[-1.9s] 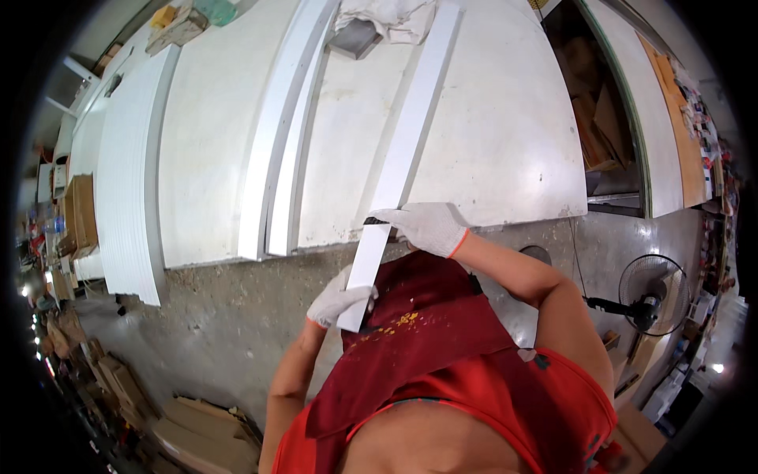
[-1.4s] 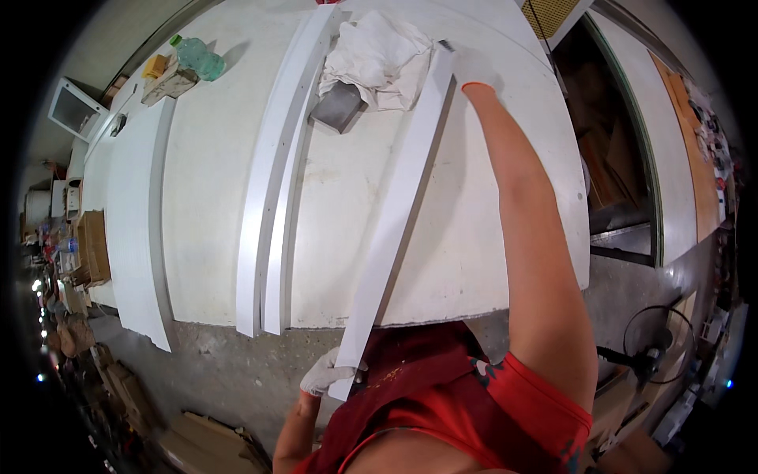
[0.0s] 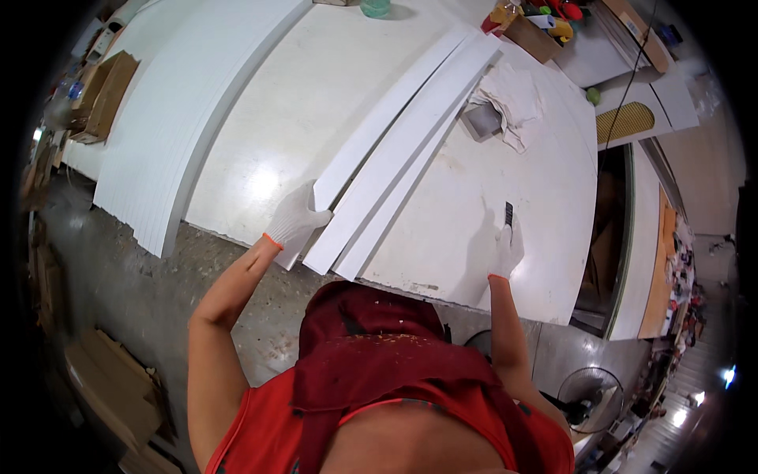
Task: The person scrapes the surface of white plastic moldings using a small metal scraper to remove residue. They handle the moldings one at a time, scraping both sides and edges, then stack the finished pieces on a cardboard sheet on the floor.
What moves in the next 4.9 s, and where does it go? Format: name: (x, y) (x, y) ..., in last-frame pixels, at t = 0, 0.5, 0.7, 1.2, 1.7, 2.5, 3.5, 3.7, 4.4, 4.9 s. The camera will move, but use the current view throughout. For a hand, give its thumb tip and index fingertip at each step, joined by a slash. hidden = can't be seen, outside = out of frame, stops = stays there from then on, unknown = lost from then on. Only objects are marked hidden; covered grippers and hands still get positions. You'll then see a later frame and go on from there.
long white molding: (381, 121) (380, 138) (407, 142) (416, 157) (434, 165) (434, 165) (434, 165) (434, 165) hidden hidden
stack of white moldings: (403, 142) (399, 149) (427, 153) (435, 161) (456, 169) (456, 169) (456, 169) (456, 169) hidden hidden
long white molding: (409, 178) (409, 178) (437, 189) (455, 197) (459, 196) (467, 193) (467, 193) hidden hidden hidden
small metal scraper blade: (509, 214) (509, 213) (507, 212) (514, 191) (328, 196) (305, 233) (315, 216) (304, 195) (335, 61) hidden
white rag: (514, 102) (514, 102) (514, 102) (514, 102) (516, 103) (519, 104) (374, 44) (380, 47) hidden hidden
gray sanding block: (482, 121) (482, 121) (482, 121) (482, 121) (496, 136) (511, 154) (387, 75) (375, 80) hidden hidden
left hand: (330, 212)/(321, 182) (344, 219)/(333, 195) (371, 238)/(360, 210) (396, 245)/(395, 219) (356, 229)/(357, 211) (318, 238)/(327, 235) (324, 224)/(329, 217) (313, 208)/(322, 204) (304, 279)/(303, 268) (269, 374)/(268, 364)
right hand: (508, 228)/(515, 216) (508, 226)/(513, 214) (505, 226)/(508, 215) (506, 208)/(500, 200) (348, 205)/(343, 202) (511, 122)/(518, 119) (401, 49)/(402, 35) (384, 96)/(378, 76) (326, 51)/(324, 50) (261, 194)/(255, 179)

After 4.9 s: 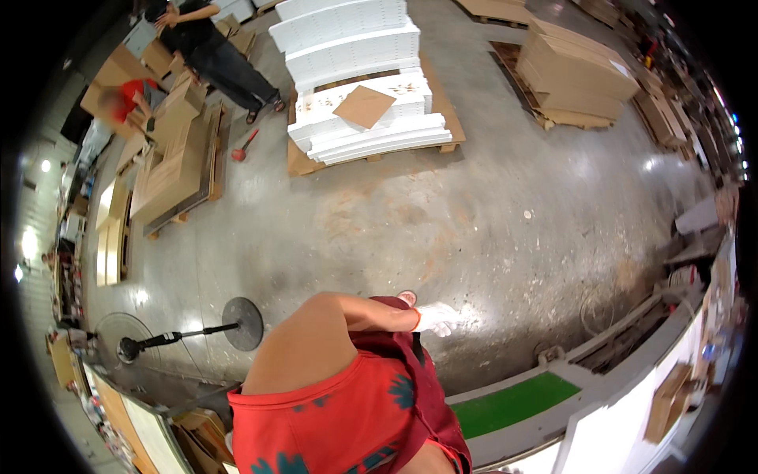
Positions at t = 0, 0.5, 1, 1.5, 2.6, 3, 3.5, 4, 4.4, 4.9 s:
bundle of white moldings: (352, 56) (352, 56) (352, 56) (352, 56) (352, 56) (352, 56) (352, 56) (351, 39) (349, 38) (345, 42)
left hand: (455, 317)/(458, 319) (412, 237)/(412, 237) (405, 219)/(402, 220) (448, 87)/(449, 87) (424, 29)/(420, 39) (390, 7)/(385, 23) (387, 10)/(383, 23) (387, 9)/(385, 18) (388, 3)/(386, 22) (391, 11)/(388, 19)
right hand: (506, 472)/(514, 471) (523, 315)/(521, 312) (542, 149)/(538, 146) (557, 165)/(558, 172) (448, 20)/(446, 26) outside/(400, 9) (394, 12)/(394, 22) (391, 5)/(389, 15) (395, 8)/(389, 15) (399, 5)/(393, 15)

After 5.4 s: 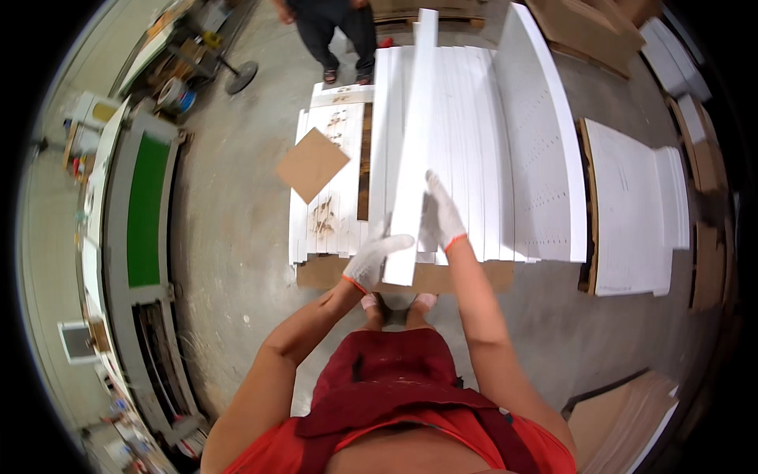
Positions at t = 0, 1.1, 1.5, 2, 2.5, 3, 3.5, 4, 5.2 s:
bundle of white moldings: (415, 148) (387, 212) (344, 218) (356, 217) (362, 211) (363, 213) (351, 220) (345, 214) (339, 209)
left hand: (408, 241)/(405, 221) (313, 344)/(315, 295) (302, 314)/(319, 286) (343, 300)/(355, 300) (313, 254)/(304, 243) (312, 249)/(306, 243) (345, 273)/(350, 269) (347, 275)/(349, 271) (353, 279)/(352, 273)
right hand: (433, 177)/(420, 179) (332, 229)/(358, 208) (303, 225)/(324, 205) (330, 247)/(344, 221) (338, 249)/(355, 222) (336, 250)/(356, 222) (354, 272)/(366, 266) (353, 285)/(356, 281) (354, 286)/(358, 280)

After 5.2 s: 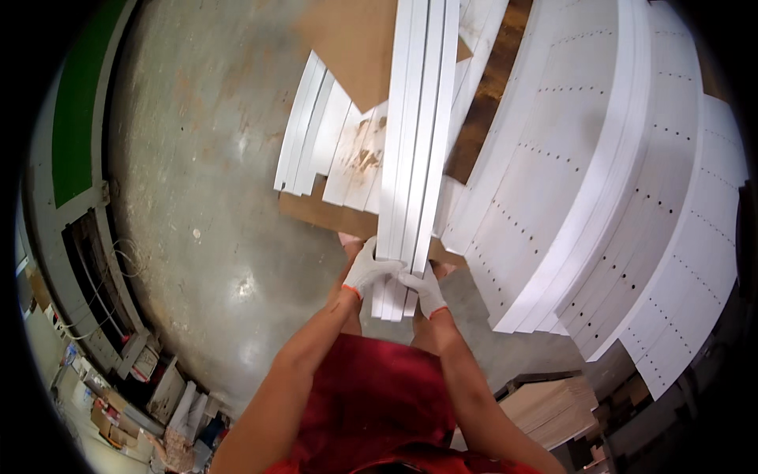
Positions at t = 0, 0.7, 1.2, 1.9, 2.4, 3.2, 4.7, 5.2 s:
bundle of white moldings: (651, 196) (651, 196) (652, 203) (633, 215) (605, 230) (563, 310) (363, 141) (373, 130)
left hand: (400, 264)/(391, 241) (393, 245)/(362, 224) (603, 322)/(586, 273) (524, 359)/(520, 324) (512, 394)/(512, 342) (391, 440)/(362, 396) (348, 254)/(360, 238) (360, 258)/(360, 226)
right hand: (401, 278)/(401, 258) (433, 304)/(439, 290) (596, 317)/(582, 294) (528, 371)/(533, 340) (522, 351)/(491, 332) (592, 321)/(569, 273) (327, 167)/(367, 121) (339, 164)/(369, 123)

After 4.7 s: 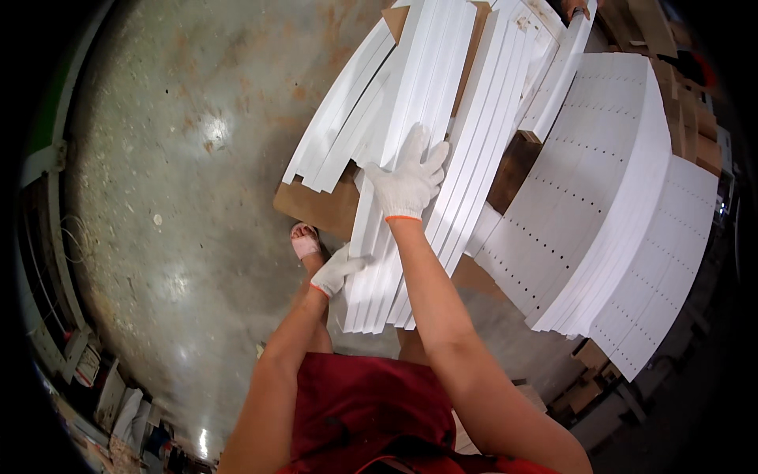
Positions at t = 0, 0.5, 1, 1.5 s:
left hand: (368, 263)/(375, 246) (383, 268)/(374, 234) stops
right hand: (373, 169)/(426, 131) (382, 167)/(427, 133) (384, 166)/(422, 131) (388, 194)/(422, 159)

